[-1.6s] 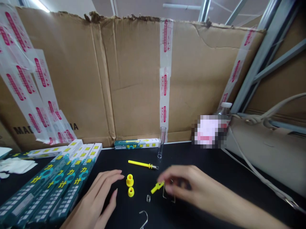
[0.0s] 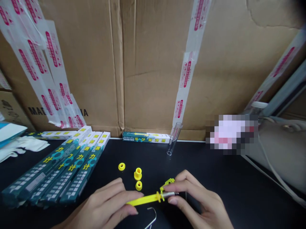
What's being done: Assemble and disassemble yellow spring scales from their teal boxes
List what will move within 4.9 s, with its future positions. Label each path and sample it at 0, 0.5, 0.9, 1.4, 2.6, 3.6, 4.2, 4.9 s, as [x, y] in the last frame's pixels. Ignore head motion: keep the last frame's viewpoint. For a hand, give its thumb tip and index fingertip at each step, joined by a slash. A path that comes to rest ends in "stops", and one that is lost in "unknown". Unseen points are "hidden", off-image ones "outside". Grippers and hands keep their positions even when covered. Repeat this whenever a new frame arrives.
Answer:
yellow rod with spring: [149, 198] [136, 180] [129, 168] [120, 159] [118, 164] [111, 158] [112, 156] [113, 165]
left hand: [135, 206]/[143, 198] [126, 183]/[130, 185] [124, 176]/[125, 177] [121, 167]/[121, 170] [122, 169]/[126, 170] [117, 166]/[121, 166] [117, 165]/[120, 162] [121, 170]/[126, 167]
right hand: [170, 195]/[163, 190] [173, 178]/[166, 172] [167, 187]/[160, 179] [167, 188]/[159, 182] [191, 188]/[171, 173] [175, 197]/[159, 197] [173, 192]/[159, 193] [174, 195]/[159, 195]

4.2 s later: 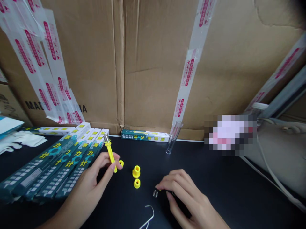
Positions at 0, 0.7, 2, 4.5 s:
yellow rod with spring: [110, 153] [111, 162] [124, 184] [138, 209]
flat yellow ring cap: [121, 163] [122, 169] [157, 203] [155, 209]
left hand: [115, 162]/[118, 159] [119, 167]/[124, 165] [131, 181]/[136, 197] [151, 210]/[151, 211]
right hand: [172, 191]/[158, 191] [172, 193]/[157, 193] [154, 215]/[153, 199] [149, 221]/[145, 206]

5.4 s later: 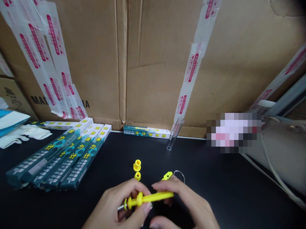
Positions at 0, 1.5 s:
yellow rod with spring: [147, 199] [128, 190]
left hand: [150, 202]/[149, 205] [143, 180]/[144, 193]

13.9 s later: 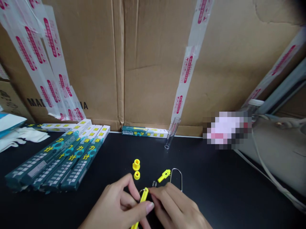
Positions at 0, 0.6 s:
yellow rod with spring: [140, 209] [136, 215]
left hand: [153, 201]/[136, 199] [156, 199]/[147, 207]
right hand: [159, 196]/[148, 195] [153, 200]/[152, 214]

